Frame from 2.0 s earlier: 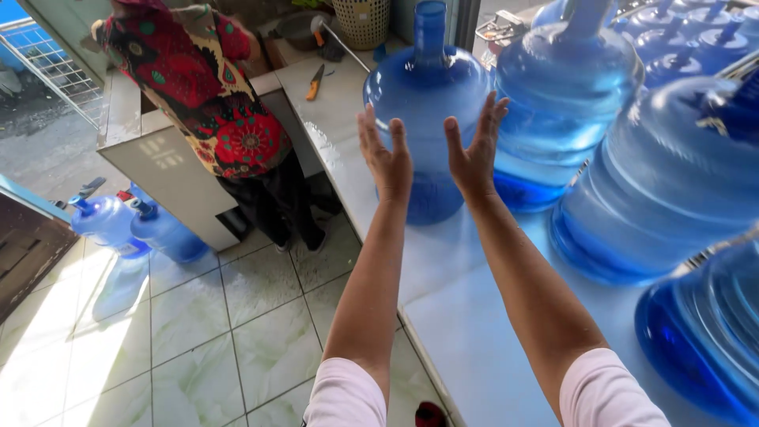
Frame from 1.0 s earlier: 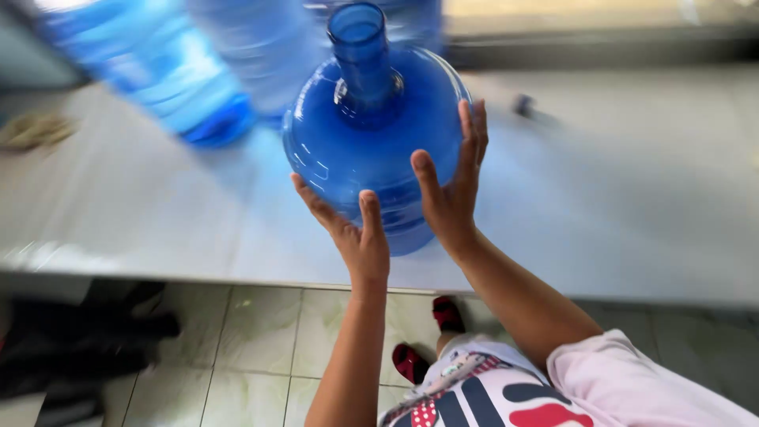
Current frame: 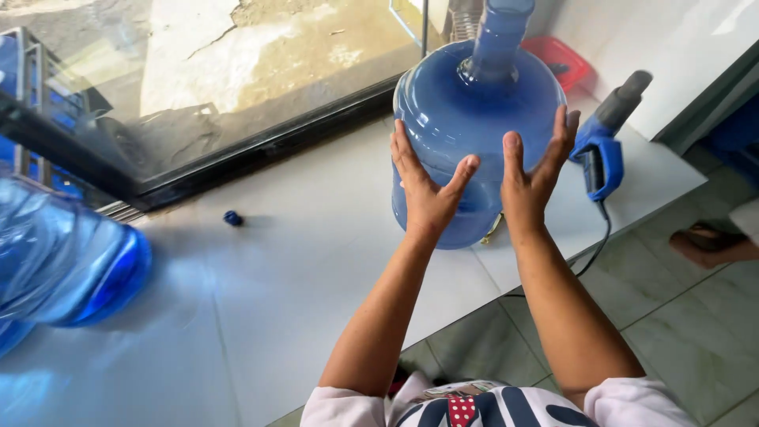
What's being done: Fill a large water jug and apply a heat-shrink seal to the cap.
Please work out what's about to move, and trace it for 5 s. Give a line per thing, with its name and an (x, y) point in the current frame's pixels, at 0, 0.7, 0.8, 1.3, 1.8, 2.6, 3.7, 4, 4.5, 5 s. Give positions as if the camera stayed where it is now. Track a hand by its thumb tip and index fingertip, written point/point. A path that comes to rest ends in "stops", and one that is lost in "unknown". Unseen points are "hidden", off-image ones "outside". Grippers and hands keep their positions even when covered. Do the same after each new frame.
large blue water jug: (474, 136) (435, 144) (441, 148) (447, 156) (443, 156) (435, 151) (413, 149) (391, 140) (386, 159) (515, 200)
yellow cloth: (491, 230) (491, 230) (491, 230) (491, 230) (491, 230) (491, 230) (491, 230) (491, 230) (471, 225) (383, 293)
left hand: (470, 161)/(387, 125) (480, 123)/(400, 111) (488, 121)/(407, 113) (505, 121)/(417, 117) (501, 120)/(412, 118) (496, 119)/(411, 113) (474, 118)/(402, 110) (457, 138)/(398, 131) (467, 195)/(388, 203) (389, 307)/(370, 295)
right hand: (502, 136)/(555, 106) (469, 48)/(453, 52) (470, 46)/(457, 52) (481, 47)/(459, 53) (472, 59)/(451, 61) (455, 71)/(433, 74) (462, 80)/(446, 74) (484, 130)/(476, 126) (496, 214)/(488, 197) (391, 285)/(381, 282)

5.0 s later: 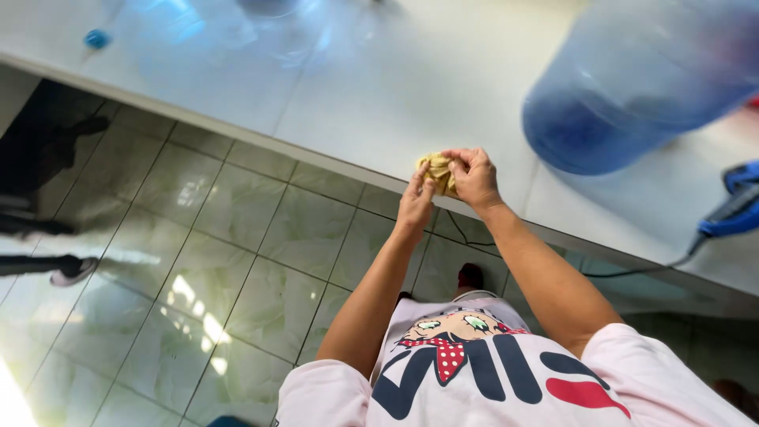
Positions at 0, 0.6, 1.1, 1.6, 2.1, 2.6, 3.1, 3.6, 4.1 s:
yellow cloth: (439, 173) (273, 115) (228, 51) outside outside outside outside outside outside
left hand: (439, 181)/(431, 160) (316, 152)/(305, 134) (313, 143)/(299, 116) (361, 30)/outside outside outside (328, 106)/(328, 86) outside outside
right hand: (456, 164)/(449, 156) (389, 154)/(381, 136) (321, 154)/(310, 133) (359, 29)/(362, 1) outside outside (341, 96)/(331, 75) outside outside

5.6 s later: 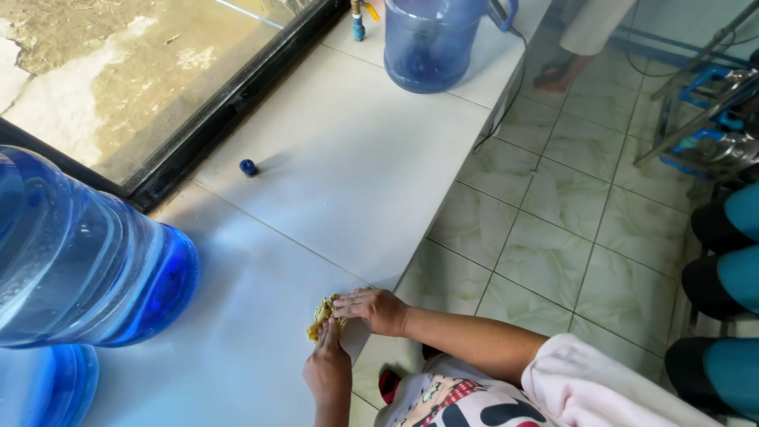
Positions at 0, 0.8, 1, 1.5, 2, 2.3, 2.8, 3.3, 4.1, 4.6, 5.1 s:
yellow cloth: (328, 318) (319, 317) (326, 319) (319, 304) (304, 284) (298, 281) (338, 333) (359, 349) (326, 369) (252, 333) (307, 342)
left hand: (329, 333)/(330, 317) (281, 315)/(278, 331) (278, 320)/(257, 328) (334, 321)/(309, 309) (319, 294)/(299, 280) (314, 299)/(300, 285) (353, 357)/(338, 340) (334, 376)/(322, 391) (312, 389)/(274, 388) (241, 347)/(206, 343) (323, 355)/(290, 344)
right hand: (355, 308)/(333, 309) (324, 256)/(322, 256) (326, 271)/(318, 260) (340, 321)/(316, 312) (317, 306)/(298, 286) (315, 295)/(298, 286) (362, 340)/(340, 335) (340, 325)/(333, 321) (326, 390)/(290, 386) (253, 350)/(224, 342) (335, 355)/(303, 347)

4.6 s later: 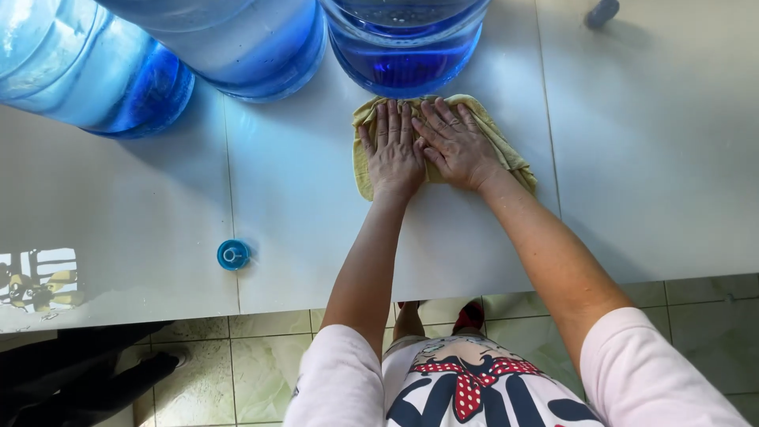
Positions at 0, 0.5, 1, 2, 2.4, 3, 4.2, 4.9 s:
yellow cloth: (436, 142) (474, 212) (501, 277) (537, 11) (567, 159) (623, 247) (667, 12) (752, 236)
left hand: (418, 141)/(403, 106) (461, 224)/(454, 187) (491, 279)/(475, 242) (528, 37)/outside (549, 183)/(539, 144) (610, 255)/(585, 213) (641, 47)/(637, 5) (695, 251)/(685, 210)
right hand: (423, 155)/(414, 122) (471, 236)/(464, 204) (513, 291)/(504, 264) (531, 64)/(540, 33) (568, 197)/(565, 169) (619, 263)/(612, 235) (649, 61)/(648, 31) (724, 268)/(723, 237)

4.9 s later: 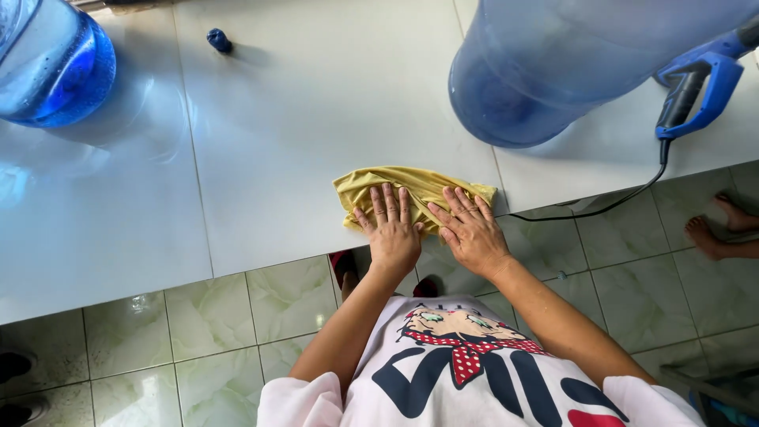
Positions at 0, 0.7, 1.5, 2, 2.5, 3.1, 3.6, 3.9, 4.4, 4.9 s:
large blue water jug: (575, 59) (575, 59) (575, 59) (553, 29) (486, 9) (500, 39) stops
yellow cloth: (409, 198) (391, 129) (355, 0) outside outside outside (361, 29) (412, 175) (581, 128) (486, 151)
left hand: (422, 220)/(401, 185) (405, 142)/(385, 111) (368, 25)/outside outside (364, 19)/(381, 5) (373, 42)/(364, 3) (369, 111)/(368, 85) (403, 235)/(403, 205) (533, 193)/(536, 162) (427, 222)/(446, 198)
right hand: (441, 229)/(427, 202) (407, 149)/(400, 118) (369, 52)/(380, 20) (542, 109)/(613, 87) (431, 173)/(478, 145) (375, 50)/(400, 14) (385, 96)/(383, 71) (425, 223)/(421, 195) (549, 157)/(552, 123) (441, 185)/(466, 151)

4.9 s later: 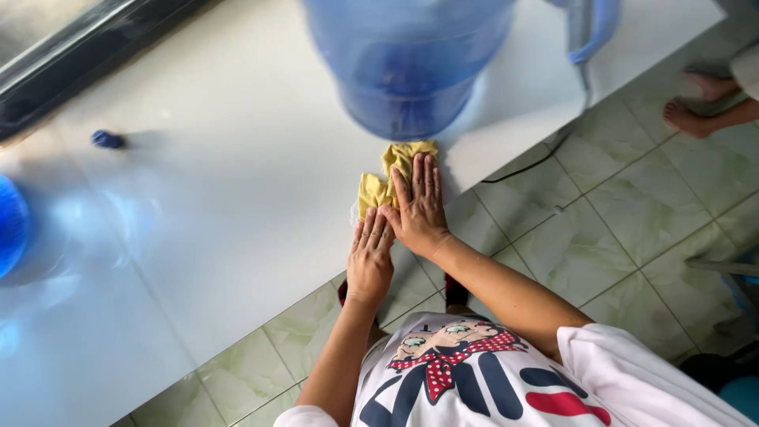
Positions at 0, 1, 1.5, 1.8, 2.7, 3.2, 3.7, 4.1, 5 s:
yellow cloth: (394, 178) (184, 55) (130, 36) (140, 33) (116, 28) (160, 101) (111, 10) (88, 93) (185, 39)
left hand: (384, 242)/(394, 213) (223, 114)/(214, 88) (191, 74)/(161, 41) (175, 57)/(162, 35) (162, 61)/(155, 38) (257, 159)/(240, 133) (148, 44)/(147, 30) (130, 125)/(130, 112) (228, 79)/(207, 56)
right hand: (384, 203)/(395, 164) (219, 87)/(229, 47) (196, 58)/(164, 36) (190, 48)/(161, 36) (184, 46)/(160, 36) (262, 151)/(250, 118) (174, 23)/(167, 10) (204, 96)/(195, 64) (241, 67)/(231, 51)

